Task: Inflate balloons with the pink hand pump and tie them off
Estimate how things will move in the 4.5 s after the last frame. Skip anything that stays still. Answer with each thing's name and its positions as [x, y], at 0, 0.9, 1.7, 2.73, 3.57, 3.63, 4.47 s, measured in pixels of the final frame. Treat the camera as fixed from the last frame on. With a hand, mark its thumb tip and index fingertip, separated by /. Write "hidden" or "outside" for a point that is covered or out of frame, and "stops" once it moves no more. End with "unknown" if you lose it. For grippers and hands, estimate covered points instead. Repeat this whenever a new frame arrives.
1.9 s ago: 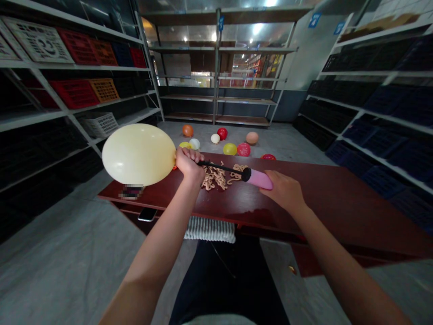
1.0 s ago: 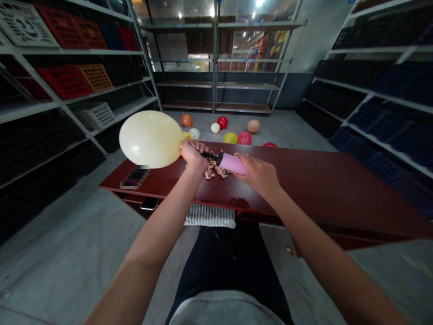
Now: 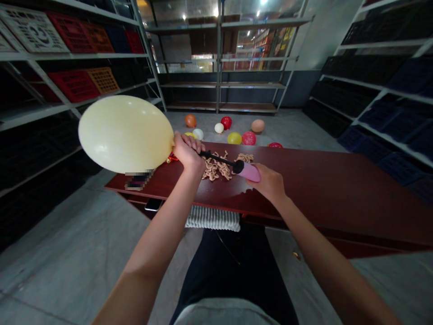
pale yellow balloon: [127, 135] [171, 116] [156, 33] hidden [172, 27] [186, 32] [168, 110]
pink hand pump: [245, 170] [229, 160] [237, 155] [226, 160] [239, 154] [240, 155] [228, 160]
left hand: [180, 132]/[186, 146] [207, 130]/[206, 135] [211, 75]/[213, 93] unknown
right hand: [248, 178]/[251, 167] [230, 169]/[235, 163] [231, 168]/[237, 159] [226, 172]/[231, 163] [231, 168]/[236, 159] [231, 167]/[236, 159] [228, 171]/[233, 163]

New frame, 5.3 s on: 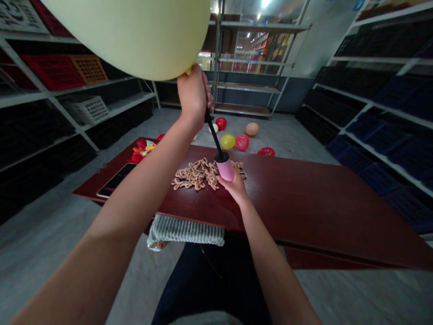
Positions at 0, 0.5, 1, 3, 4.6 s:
pale yellow balloon: [135, 25] [190, 74] [143, 93] hidden [171, 83]
pink hand pump: [224, 166] [228, 165] [217, 166] [213, 169] [219, 167]
left hand: [200, 65]/[202, 82] [225, 119]/[229, 129] [195, 123]/[195, 129] unknown

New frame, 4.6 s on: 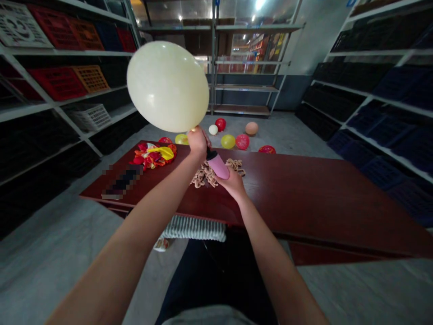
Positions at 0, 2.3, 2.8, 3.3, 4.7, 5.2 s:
pale yellow balloon: [168, 87] [152, 64] outside [172, 82] [152, 149] [143, 141]
pink hand pump: [217, 164] [218, 165] [219, 170] [227, 170] [247, 170] [219, 163]
left hand: [201, 128]/[202, 134] [199, 106]/[200, 122] [174, 59]/[183, 89] [207, 131]/[212, 143] [189, 144]/[194, 155] [184, 141]/[190, 153]
right hand: [215, 177]/[221, 170] [213, 178]/[219, 169] [215, 178]/[219, 170] [222, 176]/[230, 165] [258, 176]/[260, 170] [226, 170]/[229, 163]

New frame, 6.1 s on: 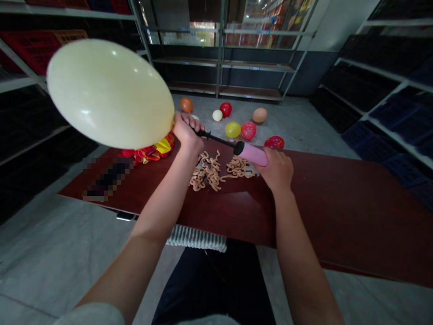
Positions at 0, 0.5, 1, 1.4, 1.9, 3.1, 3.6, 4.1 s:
pale yellow balloon: [111, 94] [154, 91] [145, 106] [106, 85] [89, 92] [117, 99] [93, 102] [119, 116]
pink hand pump: [249, 153] [247, 150] [238, 125] [233, 120] [255, 119] [234, 119] [254, 120] [255, 116]
left hand: [179, 109]/[185, 123] [198, 103]/[203, 118] [187, 93]/[198, 106] [169, 84]/[173, 101] [150, 85]/[152, 101] [173, 87]/[177, 107] [153, 83]/[153, 104] [160, 91]/[164, 106]
right hand: [255, 161]/[261, 152] [248, 160]/[258, 150] [243, 133]/[254, 123] [242, 134]/[248, 119] [266, 131]/[268, 122] [248, 130]/[248, 115] [264, 128]/[265, 122] [265, 125]/[270, 115]

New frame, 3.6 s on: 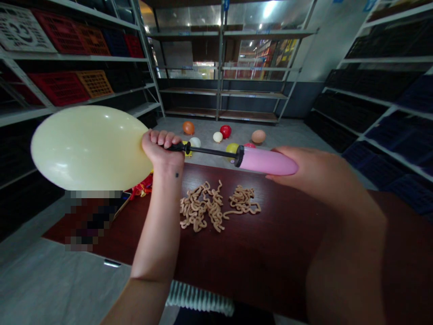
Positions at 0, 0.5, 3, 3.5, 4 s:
pale yellow balloon: [93, 149] [118, 158] [114, 146] [105, 148] [87, 144]
pink hand pump: [257, 161] [257, 156] [237, 159] [245, 160] [263, 159]
left hand: [156, 124]/[154, 145] [162, 130]/[165, 145] [177, 130]/[183, 148] [166, 132]/[169, 146] [151, 126]/[157, 144]
right hand: [268, 169]/[268, 161] [269, 165]/[272, 154] [249, 169]/[247, 151] [255, 170]/[252, 159] [270, 167]/[268, 155]

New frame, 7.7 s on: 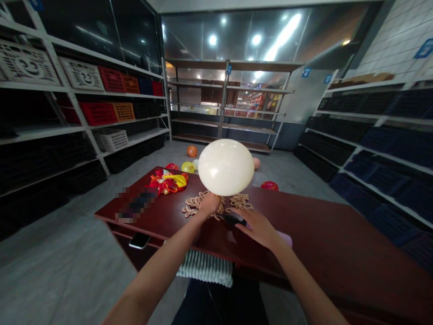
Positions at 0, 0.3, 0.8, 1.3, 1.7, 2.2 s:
pale yellow balloon: [226, 167] [238, 166] [240, 164] [244, 172] [244, 172] [256, 170]
left hand: [220, 196]/[222, 194] [229, 193]/[227, 193] [235, 194]/[229, 194] [240, 200]/[236, 202] [235, 189]/[236, 198] [234, 190]/[232, 195]

